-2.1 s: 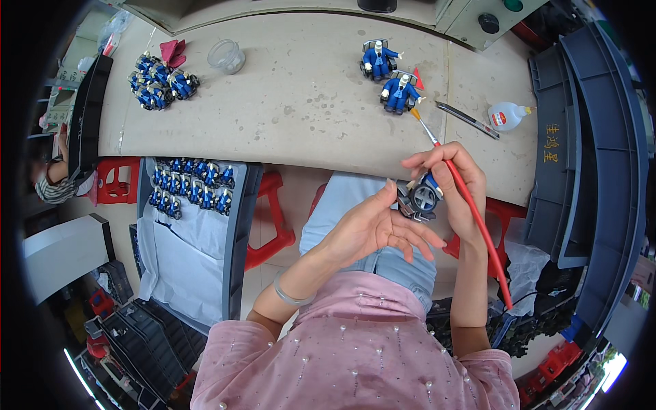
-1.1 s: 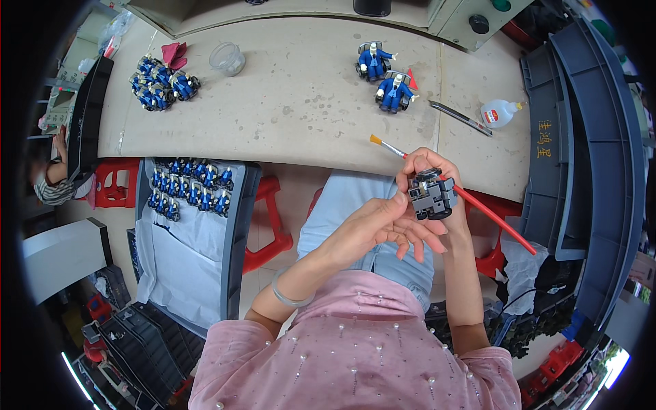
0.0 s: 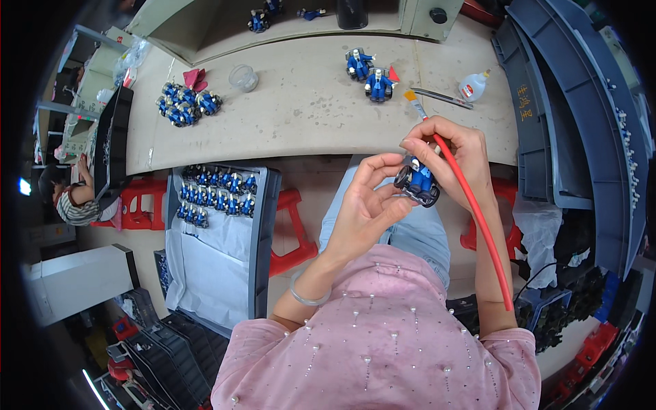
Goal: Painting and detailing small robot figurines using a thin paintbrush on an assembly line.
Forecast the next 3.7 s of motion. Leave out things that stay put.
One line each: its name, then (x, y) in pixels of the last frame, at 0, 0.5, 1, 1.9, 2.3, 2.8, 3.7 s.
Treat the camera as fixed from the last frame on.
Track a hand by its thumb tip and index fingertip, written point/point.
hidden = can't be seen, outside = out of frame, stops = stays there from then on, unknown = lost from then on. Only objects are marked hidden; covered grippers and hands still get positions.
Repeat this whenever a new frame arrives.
red-handled paintbrush: (470, 197) (573, 109) (528, 112) (462, 121) (430, 116) (433, 117) (475, 92)
blue wheelchair figurine: (417, 179) (379, 86) (304, 74) (204, 221) (208, 217) stops
blue wheelchair figurine: (379, 86) (379, 86) (379, 86) (379, 86) (380, 87) (378, 88) (366, 94)
left hand: (414, 204)/(396, 156) (373, 115)/(377, 92) (301, 95)/(319, 80) (221, 223)/(205, 223) (223, 227)/(203, 225) (333, 137)/(297, 102) (383, 118)/(361, 91)
right hand: (414, 141)/(414, 141) (560, 82)/(531, 74) unknown

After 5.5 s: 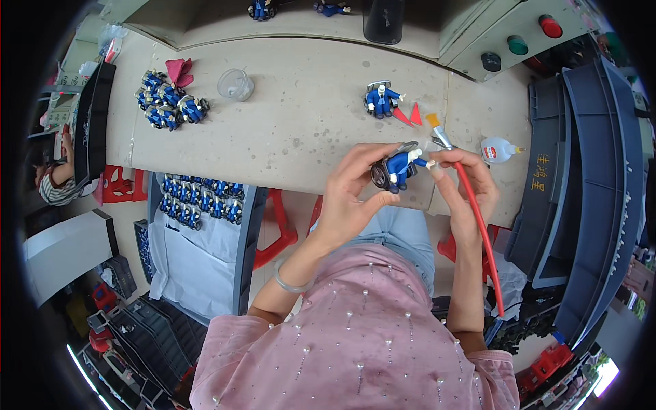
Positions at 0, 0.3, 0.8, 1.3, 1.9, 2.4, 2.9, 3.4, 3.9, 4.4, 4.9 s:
red-handled paintbrush: (475, 205) (473, 202) (478, 194) (473, 195) (467, 198) (401, 134) (424, 125) (429, 120) (429, 121) (395, 200) (434, 197)
blue wheelchair figurine: (399, 168) (404, 173) (407, 171) (400, 171) (394, 169) (202, 208) (210, 225) (209, 224) stops
blue wheelchair figurine: (381, 100) (381, 100) (381, 100) (381, 100) (381, 100) (381, 100) (401, 96) (405, 94) (407, 91) (332, 180) (349, 176)
left hand: (399, 196)/(393, 143) (402, 201)/(403, 154) (410, 212)/(385, 144) (396, 198)/(380, 153) (388, 196)/(383, 151) (214, 220)/(194, 208) (217, 236)/(207, 225) (215, 238)/(205, 227) (214, 236)/(206, 227) (276, 235)/(244, 198) (361, 210)/(343, 152)
right hand: (434, 174)/(446, 154) (428, 166)/(440, 147) (436, 162)/(446, 146) (425, 165)/(437, 143) (417, 167)/(433, 142) (396, 111)/(414, 101) (418, 96)/(437, 98) (415, 92)/(434, 94) (418, 87)/(438, 94) (345, 166)/(375, 157) (389, 148)/(377, 148)

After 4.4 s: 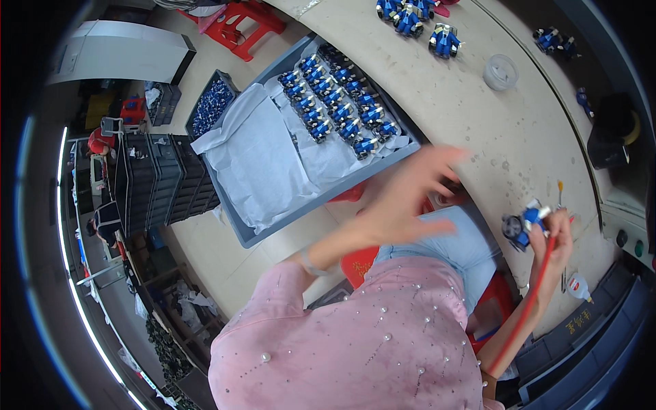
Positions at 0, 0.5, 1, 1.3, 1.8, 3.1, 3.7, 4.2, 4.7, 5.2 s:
red-handled paintbrush: (541, 275) (558, 293) (591, 315) (566, 321) (566, 323) (552, 308) stops
blue wheelchair figurine: (524, 227) (540, 238) (546, 247) (544, 248) (541, 247) (545, 255) (541, 251) stops
left hand: (443, 221)/(452, 170) (522, 263)/(541, 215) (528, 272)/(551, 221) (526, 271)/(551, 222) (523, 266)/(550, 224) (524, 282)/(549, 227) (521, 273)/(548, 227) (523, 275)/(545, 225) (533, 270)/(549, 221) (532, 266)/(548, 231)
right hand: (535, 225)/(550, 236) (566, 243)/(555, 232) (596, 288)/(592, 250) (562, 290)/(561, 274) (556, 280)/(550, 274) (550, 264)/(559, 262) (548, 262)/(556, 259) (547, 259)/(555, 256) (549, 262)/(558, 262) (556, 260)/(562, 257)

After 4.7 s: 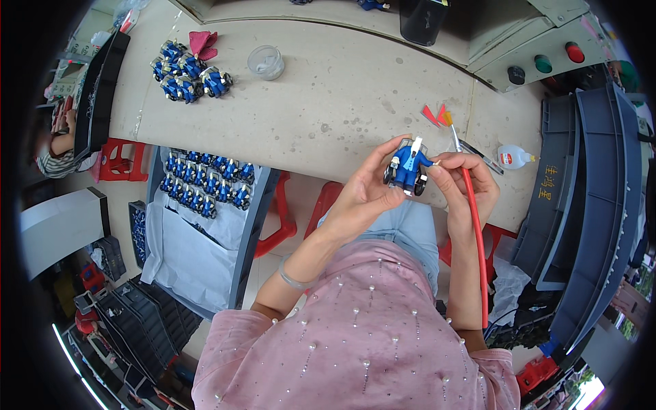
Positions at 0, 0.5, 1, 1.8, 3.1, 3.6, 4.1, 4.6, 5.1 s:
red-handled paintbrush: (474, 209) (478, 202) (479, 202) (483, 199) (477, 200) (476, 199) (480, 193) (478, 192) (496, 190)
blue wheelchair figurine: (409, 166) (405, 168) (410, 177) (414, 178) (400, 171) (398, 171) (404, 175) (404, 183) (355, 184)
left hand: (412, 196)/(401, 135) (411, 191)/(406, 145) (413, 200)/(412, 156) (404, 192)/(413, 155) (407, 204)/(390, 144) (403, 201)/(387, 145) (393, 192)/(384, 143) (373, 170)/(409, 173) (350, 208)/(355, 162)
right hand: (432, 171)/(444, 162) (440, 162)/(447, 154) (436, 162)/(445, 157) (436, 163)/(447, 156) (433, 164)/(443, 157) (430, 163)/(440, 157) (436, 165)/(447, 159) (435, 169)/(444, 161) (455, 151)/(456, 145)

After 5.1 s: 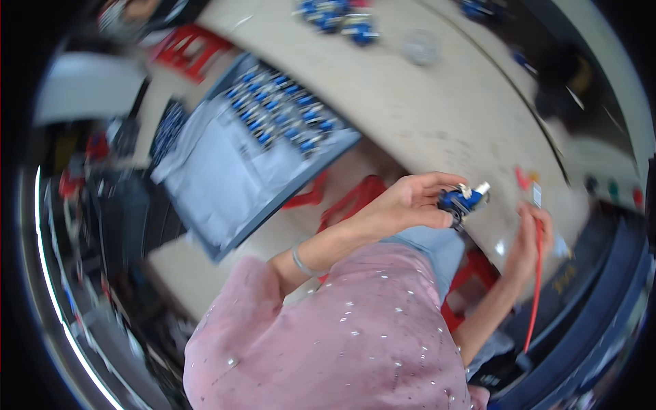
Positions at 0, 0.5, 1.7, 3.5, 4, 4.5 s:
red-handled paintbrush: (539, 261) (544, 236) (544, 248) (599, 332) hidden (562, 257)
blue wheelchair figurine: (461, 201) (271, 165) (275, 153) stops
left hand: (447, 218)/(463, 181) (275, 175)/(266, 157) (267, 148)/(244, 144) unknown
right hand: (526, 215)/(529, 211) (532, 202)/(531, 196) (534, 211)/(535, 206) (594, 328)/(599, 325) unknown

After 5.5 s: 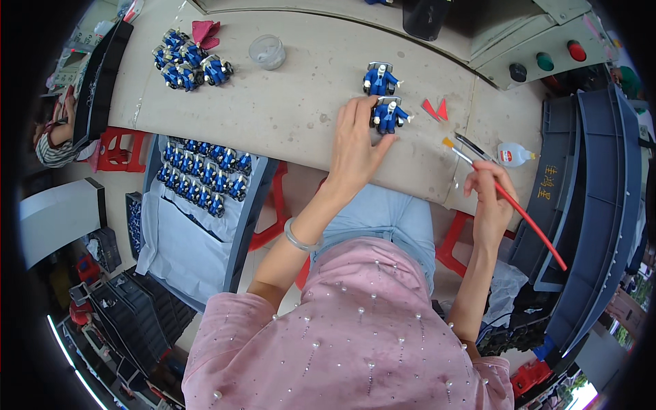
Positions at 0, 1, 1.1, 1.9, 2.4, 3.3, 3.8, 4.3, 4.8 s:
red-handled paintbrush: (504, 193) (505, 203) (508, 203) (535, 189) (482, 190) (481, 194) (484, 192) (475, 197) (480, 196)
blue wheelchair figurine: (387, 115) (395, 160) (395, 160) (405, 166) (415, 164) (415, 168) (411, 169) (410, 162) (416, 168)
left hand: (391, 136)/(378, 103) (405, 182)/(389, 148) (404, 183)/(388, 149) (416, 193)/(400, 152) (422, 195)/(407, 146) (420, 196)/(411, 152) (405, 179)/(411, 143) (422, 193)/(401, 142) (419, 194)/(403, 145)
right hand: (489, 170)/(474, 165) (449, 174)/(443, 167) (449, 175)/(443, 168) (475, 183)/(462, 181) (448, 168)/(454, 154) (445, 170)/(459, 165) (448, 169)/(461, 165) (434, 166)/(448, 158) (442, 160)/(456, 161)

